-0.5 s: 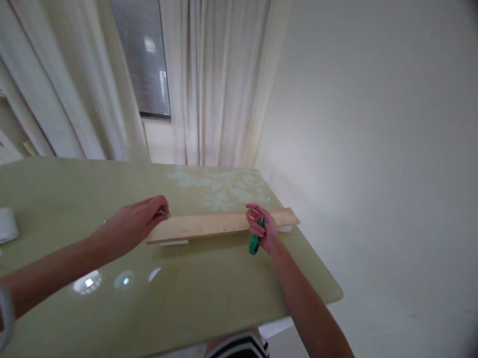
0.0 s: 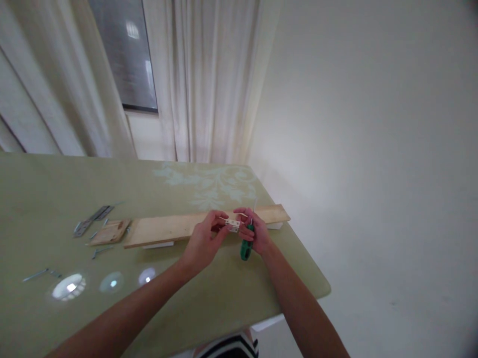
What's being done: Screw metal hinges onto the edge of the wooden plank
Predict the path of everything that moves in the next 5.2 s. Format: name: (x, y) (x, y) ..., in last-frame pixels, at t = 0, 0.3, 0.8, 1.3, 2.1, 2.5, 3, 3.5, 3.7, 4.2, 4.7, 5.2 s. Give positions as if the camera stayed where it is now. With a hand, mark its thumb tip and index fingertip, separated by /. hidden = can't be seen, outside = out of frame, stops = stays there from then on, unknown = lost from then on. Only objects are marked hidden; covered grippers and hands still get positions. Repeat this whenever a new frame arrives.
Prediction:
green-handled screwdriver: (248, 240) (243, 243) (243, 245) (242, 247) (239, 200) (233, 198) (231, 203) (251, 201) (264, 177) (256, 180) (265, 192) (256, 185)
small metal hinge: (232, 225) (225, 231) (219, 231) stops
left hand: (230, 225)/(226, 219) (222, 231)/(217, 223) (212, 233)/(220, 226) (217, 233)/(221, 229) (218, 229)/(220, 230) (216, 226)/(215, 229) (219, 229)/(218, 230) (217, 232)/(217, 230) stops
right hand: (245, 209)/(236, 213) (229, 226)/(231, 229) (222, 228)/(224, 232) (223, 226)/(225, 232) (244, 175)/(232, 165) (227, 180)/(230, 177) (225, 178)/(219, 164) (257, 165)/(234, 166) (261, 164)/(232, 168) (242, 165)/(221, 174) (245, 163)/(231, 178) (239, 176)/(230, 172)

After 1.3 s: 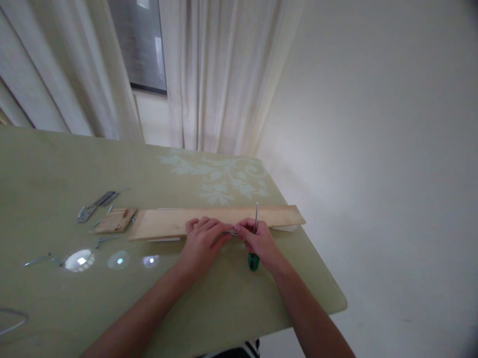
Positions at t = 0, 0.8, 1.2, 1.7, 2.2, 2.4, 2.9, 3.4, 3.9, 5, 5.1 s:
green-handled screwdriver: (254, 251) (260, 202) (253, 200) (250, 206) (268, 202) (286, 176) (279, 180) (289, 195) (277, 185) (272, 179) (287, 180)
right hand: (234, 226)/(236, 232) (269, 175)/(253, 160) (247, 178)/(250, 174) (245, 176)/(238, 158) (278, 162)/(252, 161) (284, 161)/(250, 163) (263, 161)/(238, 169) (267, 159)/(248, 175) (257, 172)/(247, 168) (255, 168)/(252, 161) (251, 167)/(244, 164)

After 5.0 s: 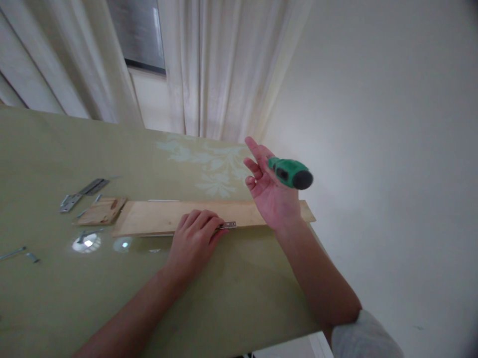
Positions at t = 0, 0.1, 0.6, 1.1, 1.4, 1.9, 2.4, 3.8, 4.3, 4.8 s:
green-handled screwdriver: (285, 171) (305, 172) (279, 181) (234, 181) (237, 182) (235, 186) (230, 183) (239, 187) (243, 187) (246, 191)
right hand: (263, 156)/(259, 147) (258, 154)/(249, 151) (221, 191)/(227, 207) (215, 199)/(232, 204) (217, 201)/(231, 206) (219, 204)/(232, 208) (219, 203)/(230, 204) (227, 199)/(235, 207) (225, 184)/(242, 194) (231, 192)/(243, 201)

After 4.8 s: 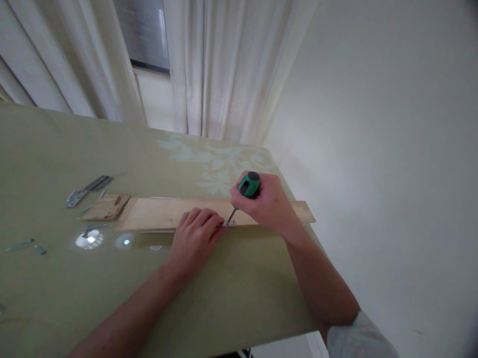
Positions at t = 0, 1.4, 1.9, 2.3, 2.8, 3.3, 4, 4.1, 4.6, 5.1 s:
green-handled screwdriver: (246, 190) (241, 195) (240, 194) (240, 193) (239, 193) (238, 195) (247, 186) (255, 182) (250, 185) (244, 191)
small screw: hidden hidden (189, 204) (220, 215) (224, 218) stops
left hand: (224, 227)/(222, 223) (99, 221)/(104, 224) (184, 202)/(186, 205) (219, 213)/(218, 218) (222, 216)/(222, 218) (220, 217)/(219, 221) (225, 224)/(224, 216) stops
right hand: (232, 191)/(243, 199) (226, 196)/(241, 207) (225, 196)/(235, 206) (225, 197)/(234, 206) (223, 197)/(239, 207) (222, 197)/(232, 205) (237, 179)/(240, 164) (244, 174)/(249, 161) (237, 178)/(243, 164) (232, 192)/(231, 173)

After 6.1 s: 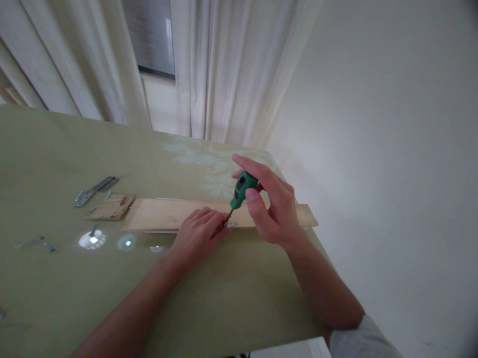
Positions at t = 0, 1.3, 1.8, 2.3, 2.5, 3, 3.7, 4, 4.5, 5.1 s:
right hand: (244, 192)/(233, 159) (245, 184)/(239, 162) (249, 183)/(241, 160) (244, 184)/(242, 165) (250, 185)/(240, 159) (248, 185)/(242, 152) (241, 183)/(244, 167) (249, 185)/(242, 162) (249, 182)/(238, 158) (241, 183)/(240, 159)

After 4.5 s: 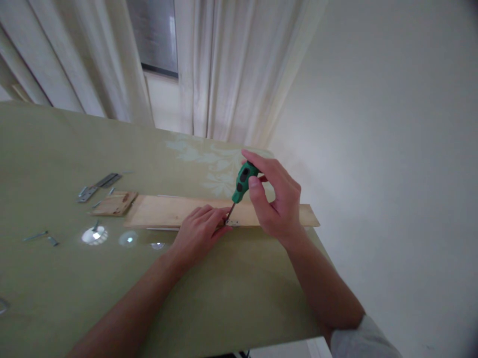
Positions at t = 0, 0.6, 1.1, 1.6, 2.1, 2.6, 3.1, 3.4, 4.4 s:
green-handled screwdriver: (242, 185) (244, 185) (242, 186) (242, 188) (249, 199) (247, 188) (243, 189) (247, 184) (242, 190)
left hand: (230, 225)/(230, 214) (230, 225)/(230, 212) (230, 226)/(230, 212) (231, 226)/(229, 212) (227, 226)/(228, 212) (217, 219)/(226, 212) stops
right hand: (252, 180)/(242, 155) (244, 180)/(244, 157) (250, 180)/(240, 157) (247, 183)/(237, 158) (245, 194)/(242, 171) (246, 188)/(251, 177) (237, 193)/(241, 172) (241, 195)/(248, 168) (235, 187)/(244, 164)

